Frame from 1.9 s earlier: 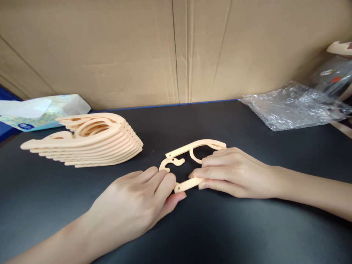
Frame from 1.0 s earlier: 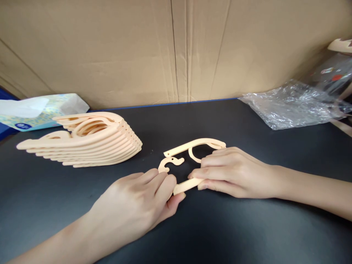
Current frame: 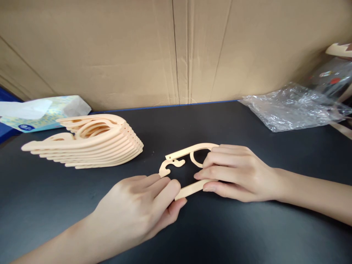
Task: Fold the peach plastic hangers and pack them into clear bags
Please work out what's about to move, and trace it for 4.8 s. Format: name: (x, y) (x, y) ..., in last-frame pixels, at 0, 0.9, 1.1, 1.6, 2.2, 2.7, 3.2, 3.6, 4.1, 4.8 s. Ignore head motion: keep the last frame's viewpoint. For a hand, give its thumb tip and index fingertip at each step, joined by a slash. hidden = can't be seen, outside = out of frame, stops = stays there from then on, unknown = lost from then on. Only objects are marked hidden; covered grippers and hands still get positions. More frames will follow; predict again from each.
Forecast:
peach folding hanger body: (212, 166) (216, 172) (218, 175) (213, 173) (216, 173) (213, 171) (211, 169) (209, 169) (208, 169) (212, 170)
peach hanger extension arm: hidden (172, 213) (140, 175) (151, 168) (171, 157) (184, 171) (190, 179) (194, 184) (195, 190) (192, 168)
left hand: (178, 194)/(171, 204) (186, 218)/(174, 212) (165, 221)/(172, 230) (194, 236)/(169, 233) (183, 209)/(178, 210) (180, 205)/(183, 217) (173, 203)/(184, 214) (173, 205)/(185, 217) (171, 205)/(183, 223) (159, 200)/(186, 222)
right hand: (204, 186)/(200, 182) (202, 156)/(196, 158) (202, 155)/(196, 155) (201, 156)/(193, 149) (202, 154)/(194, 149) (202, 155)/(194, 149) (202, 156)/(194, 149) (202, 156)/(194, 149) (201, 156)/(194, 150) (208, 153)/(194, 151)

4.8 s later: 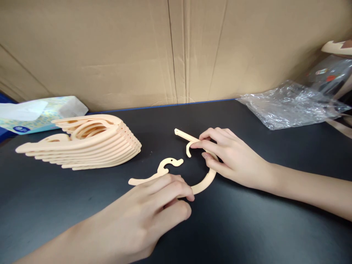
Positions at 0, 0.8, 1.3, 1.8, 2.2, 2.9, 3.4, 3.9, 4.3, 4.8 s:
peach folding hanger body: (211, 169) (208, 156) (208, 151) (211, 157) (208, 157) (209, 158) (199, 159) (186, 163) (185, 163) (178, 159)
peach hanger extension arm: (191, 167) (189, 150) (193, 140) (186, 154) (188, 149) (184, 153) (183, 142) (185, 142) (185, 141) (184, 138)
peach hanger extension arm: (159, 173) (167, 150) (172, 145) (167, 158) (170, 177) (157, 217) (159, 222) stops
left hand: (158, 200)/(184, 221) (172, 183)/(180, 165) (176, 182)/(176, 158) (173, 183)/(181, 176) (174, 181)/(180, 164) (168, 179)/(179, 172) (177, 189)/(188, 164) (178, 189)/(183, 157) (182, 199)/(191, 172) (181, 195)/(187, 173)
right hand: (206, 152)/(192, 150) (214, 144)/(204, 144) (216, 142)/(206, 142) (209, 142)/(206, 141) (207, 143)/(202, 145) (205, 146)/(203, 142) (200, 152)/(195, 143) (202, 168)/(191, 164) (202, 152)/(197, 149) (200, 156)/(196, 153)

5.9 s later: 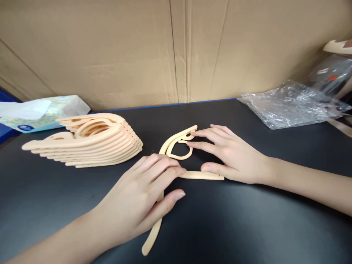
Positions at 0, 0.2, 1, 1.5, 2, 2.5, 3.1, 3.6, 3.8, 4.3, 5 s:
peach folding hanger body: (173, 157) (173, 157) (168, 154) (167, 157) (167, 155) (169, 155) (168, 158) (168, 161) (168, 162) (172, 166) (174, 162)
peach hanger extension arm: (177, 140) (177, 141) (181, 132) (181, 133) (181, 133) (182, 133) (178, 138) (176, 141) (175, 142) (179, 146) (181, 145)
peach hanger extension arm: (158, 223) (158, 223) (158, 223) (158, 223) (158, 223) (161, 208) (201, 183) (207, 193) (208, 157) (213, 140) (211, 150)
left hand: (180, 187)/(187, 176) (178, 183)/(181, 171) (174, 177)/(177, 151) (171, 173)/(175, 151) (160, 168)/(174, 152) (164, 167)/(177, 151) (165, 170)/(165, 165) (161, 167)/(158, 170) (161, 168)/(156, 170) (178, 188)/(191, 167) (172, 178)/(182, 172)
right hand: (198, 169)/(187, 145) (198, 173)/(187, 145) (202, 187)/(186, 161) (201, 184)/(186, 157) outside outside (196, 179)/(203, 170) (205, 189)/(211, 201) (208, 155)/(212, 165) (213, 142)/(217, 147) (206, 151)/(208, 159)

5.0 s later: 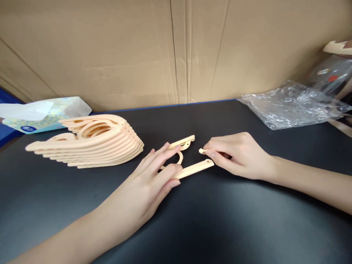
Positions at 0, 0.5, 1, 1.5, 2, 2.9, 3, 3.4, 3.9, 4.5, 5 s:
peach hanger extension arm: (212, 151) (213, 148) (213, 150) (213, 150) (212, 153) (210, 159) (210, 159) (211, 160) (211, 160) (211, 162) hidden
left hand: (173, 178)/(183, 173) (171, 174)/(178, 173) (170, 173)/(177, 172) (170, 174)/(178, 171) (169, 174)/(177, 175) (168, 175)/(176, 174) (168, 175)/(177, 174) (169, 178)/(178, 175) (172, 177)/(177, 177) (171, 178)/(179, 176) (171, 177)/(179, 175)
right hand: (207, 151)/(209, 159) (211, 150)/(210, 157) (205, 158)/(212, 161) (205, 158)/(215, 161) (205, 160)/(217, 164) (207, 167)/(219, 163) stops

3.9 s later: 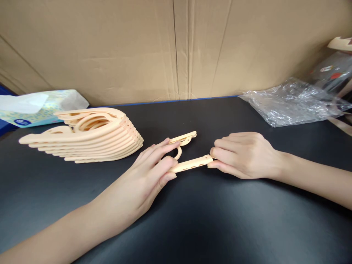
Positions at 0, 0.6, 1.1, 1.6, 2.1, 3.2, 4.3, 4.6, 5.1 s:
peach hanger extension arm: (211, 156) (212, 157) hidden hidden hidden (220, 152) (217, 158) (220, 153) (216, 145)
left hand: (172, 173)/(177, 172) (171, 173)/(179, 171) (171, 173)/(179, 170) (170, 173)/(178, 170) (171, 172)/(179, 171) (174, 173)/(179, 170) (174, 175)/(186, 156) stops
right hand: (209, 164)/(219, 160) (210, 164)/(219, 161) (208, 163)/(220, 160) (208, 164)/(219, 160) (208, 163)/(220, 162) (206, 152)/(214, 157) (214, 148)/(205, 155) (212, 138)/(211, 142) (206, 140)/(213, 140)

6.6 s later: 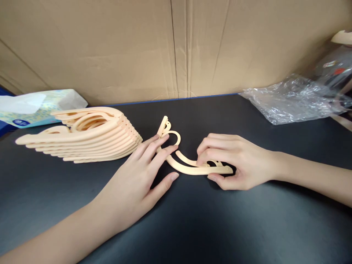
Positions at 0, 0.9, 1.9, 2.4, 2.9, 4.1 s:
peach folding hanger body: (173, 158) (177, 153) (178, 153) (180, 156) (183, 155) (186, 155)
peach hanger extension arm: (166, 130) (167, 130) (169, 130) (177, 134) (181, 136) (181, 136)
peach hanger extension arm: (198, 164) (201, 149) (196, 145) (194, 145) (194, 148) (193, 151)
left hand: (175, 173)/(180, 148) (176, 175)/(180, 148) (175, 174)/(180, 150) (174, 175)/(186, 155) (174, 175)/(186, 158) (176, 180)/(186, 161)
right hand: (211, 172)/(204, 172) (203, 156)/(199, 147) (203, 143)/(197, 142) (204, 143)/(198, 141) (205, 145)/(197, 141) (207, 143)/(199, 138)

